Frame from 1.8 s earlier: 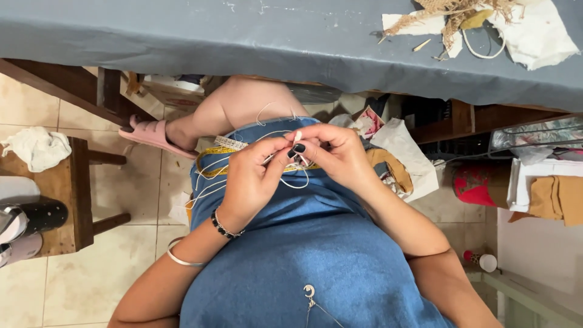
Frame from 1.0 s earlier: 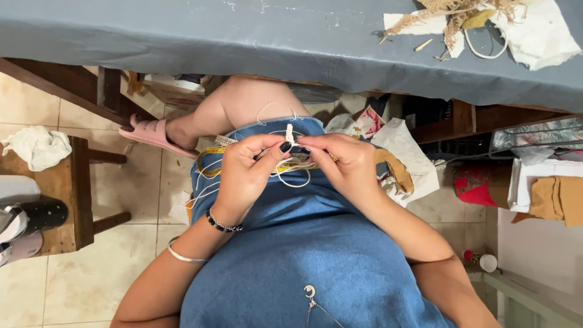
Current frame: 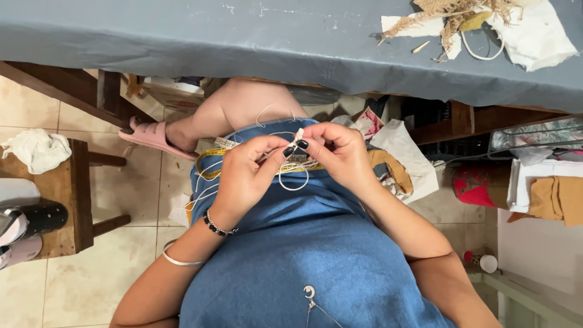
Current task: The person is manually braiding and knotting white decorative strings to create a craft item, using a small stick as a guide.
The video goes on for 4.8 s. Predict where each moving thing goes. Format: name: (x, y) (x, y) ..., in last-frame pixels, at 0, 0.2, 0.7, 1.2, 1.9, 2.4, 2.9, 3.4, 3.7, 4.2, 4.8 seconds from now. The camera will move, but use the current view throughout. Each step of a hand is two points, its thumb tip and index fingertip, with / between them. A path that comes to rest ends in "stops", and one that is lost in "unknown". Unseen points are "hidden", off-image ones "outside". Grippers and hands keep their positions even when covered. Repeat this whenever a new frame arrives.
white braided cord with loose strands: (298, 138) (299, 135) (296, 137) (305, 136) (386, 123) (494, 126) (304, 157) (288, 152) (284, 162) (284, 160) (280, 148)
left hand: (285, 149)/(288, 144) (284, 149)/(288, 152) (297, 164)/(295, 162) (300, 161)/(297, 157) (244, 163)/(252, 156) (104, 228)/(102, 217) (295, 174)/(297, 153) (289, 160)/(289, 164) (290, 171)/(289, 169) (287, 171)/(286, 168) (296, 159)/(297, 161)
right hand: (302, 142)/(300, 136) (302, 139)/(302, 134) (299, 144)/(299, 139) (299, 142)/(295, 133) (373, 133)/(359, 130) (473, 135)/(462, 130) (309, 167)/(299, 146) (299, 172)/(295, 141) (299, 172)/(296, 150) (300, 171)/(298, 151) (293, 170)/(291, 185)

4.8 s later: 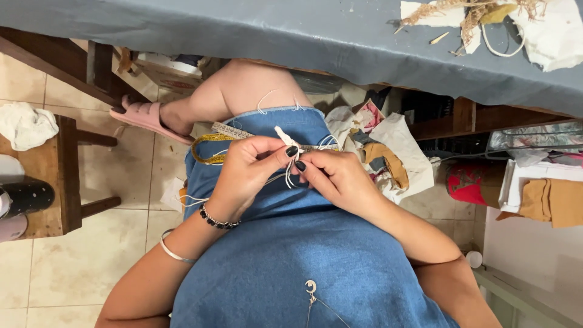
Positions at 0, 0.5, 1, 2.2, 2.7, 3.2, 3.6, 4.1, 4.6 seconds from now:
white braided cord with loose strands: (286, 138) (295, 148) (290, 145) (287, 138) (270, 129) (221, 115) (264, 129) (273, 135) (278, 138)
left hand: (302, 151)/(303, 153) (297, 156)/(299, 152) (292, 156)/(291, 150) (289, 152)/(288, 147) (278, 144)/(279, 144) (232, 140)/(238, 138) (267, 144)/(271, 145) (279, 149)/(278, 141) (282, 152)/(280, 146)
right hand: (299, 163)/(296, 178) (292, 166)/(294, 185) (299, 159)/(294, 157) (291, 163)/(288, 148) (331, 150)/(323, 153) (457, 167)/(450, 169) (437, 154)/(439, 151) (285, 148)/(269, 139) (291, 154)/(286, 152)

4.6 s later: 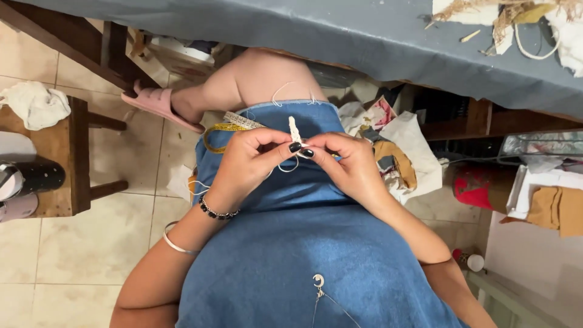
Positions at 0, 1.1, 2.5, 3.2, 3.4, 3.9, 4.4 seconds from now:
white braided cord with loose strands: (294, 131) (297, 132) (309, 137) (306, 140) (305, 138) (308, 136) (312, 139)
left hand: (297, 146)/(296, 140) (298, 147)/(297, 145) (288, 151)/(298, 146) (310, 165)/(307, 172) (304, 165)/(302, 164) (302, 162)/(300, 161) (303, 163)/(303, 156)

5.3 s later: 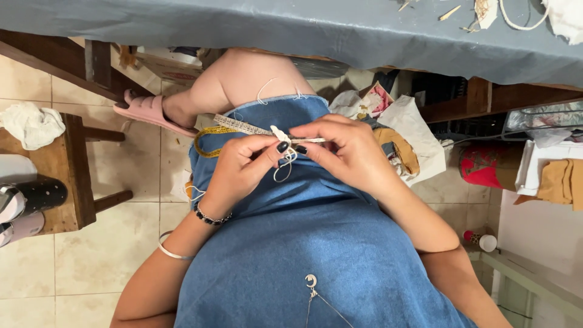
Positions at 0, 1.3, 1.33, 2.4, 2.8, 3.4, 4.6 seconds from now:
white braided cord with loose strands: (281, 136) (272, 130) (271, 129) (290, 141) (297, 135) (287, 127) (270, 118)
left hand: (283, 144)/(287, 152) (279, 133)/(284, 139) (280, 133)/(285, 139) (283, 151)/(286, 146) (289, 158)/(294, 152) (288, 148)/(288, 144) (275, 137)/(276, 135)
right hand: (302, 146)/(293, 135) (286, 156)/(281, 163) (284, 156)/(282, 165) (294, 140)/(291, 130) (294, 124)/(294, 133) (287, 161)/(287, 156) (332, 135)/(314, 117)

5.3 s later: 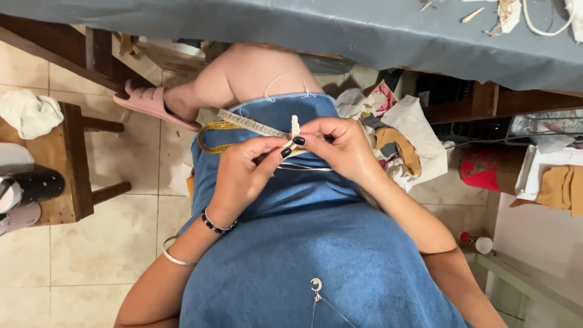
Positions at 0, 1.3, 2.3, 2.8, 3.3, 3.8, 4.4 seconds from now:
white braided cord with loose strands: (295, 128) (308, 108) (349, 127) (302, 135) (299, 132) (285, 116) (290, 122)
left hand: (284, 150)/(288, 142) (300, 139)/(290, 143) (188, 195)/(180, 177) (310, 160)/(311, 160) (304, 154)/(304, 151) (294, 134)/(298, 133) (297, 138)/(301, 133)
right hand: (299, 138)/(295, 131) (309, 117)/(306, 121) (353, 137)/(341, 140) (312, 152)/(303, 126) (315, 151)/(312, 141) (305, 153)/(301, 160) (305, 154)/(312, 144)

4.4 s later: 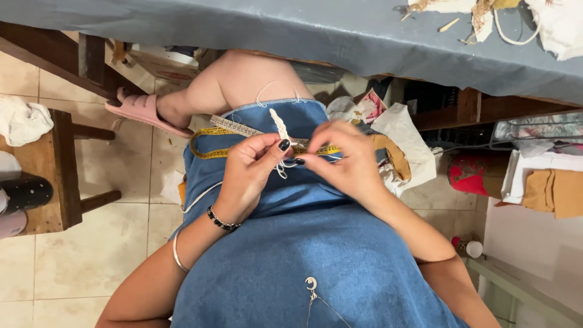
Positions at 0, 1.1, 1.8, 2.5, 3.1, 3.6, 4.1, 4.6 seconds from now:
white braided cord with loose strands: (280, 126) (300, 136) (291, 134) (290, 128) (296, 136) (298, 134) (293, 130) (300, 139)
left hand: (287, 141)/(291, 137) (296, 158)/(299, 155) (291, 146)/(292, 142) (287, 149)/(288, 145) (289, 155)/(289, 138) (282, 152)/(284, 148) (300, 167)/(296, 169) (299, 172)/(297, 165)
right hand: (295, 156)/(301, 147) (295, 134)/(294, 134) (297, 149)/(295, 138) (298, 148)/(296, 140) (296, 154)/(295, 146) (300, 149)/(300, 141) (297, 153)/(295, 149) (298, 154)/(298, 145)

